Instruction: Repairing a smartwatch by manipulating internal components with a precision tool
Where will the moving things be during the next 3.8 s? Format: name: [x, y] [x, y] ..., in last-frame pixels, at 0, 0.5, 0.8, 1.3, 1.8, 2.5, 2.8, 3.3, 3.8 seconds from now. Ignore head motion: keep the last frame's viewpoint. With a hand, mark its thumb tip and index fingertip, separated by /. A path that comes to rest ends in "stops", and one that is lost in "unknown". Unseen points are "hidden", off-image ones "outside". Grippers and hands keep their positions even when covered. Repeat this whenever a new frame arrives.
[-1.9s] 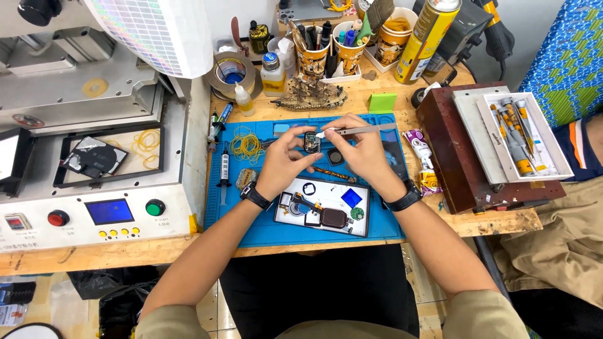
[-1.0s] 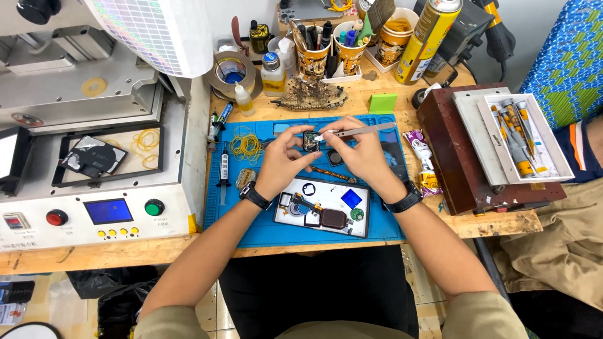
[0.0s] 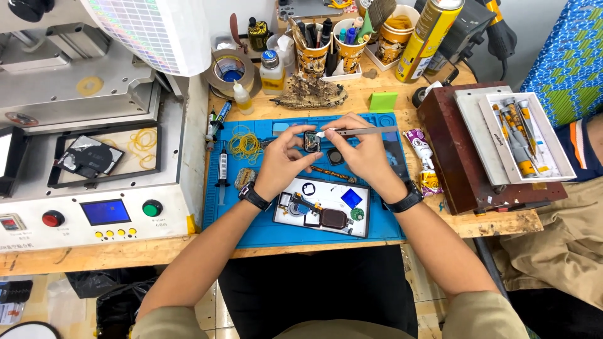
right hand: [326, 129]/[323, 126] [326, 129]/[324, 127] [325, 130]/[323, 128] [324, 131]/[322, 128] [325, 130]/[321, 128] [323, 133]/[321, 132] [322, 135]/[318, 133] [321, 138]/[317, 136] [320, 139]/[319, 142]

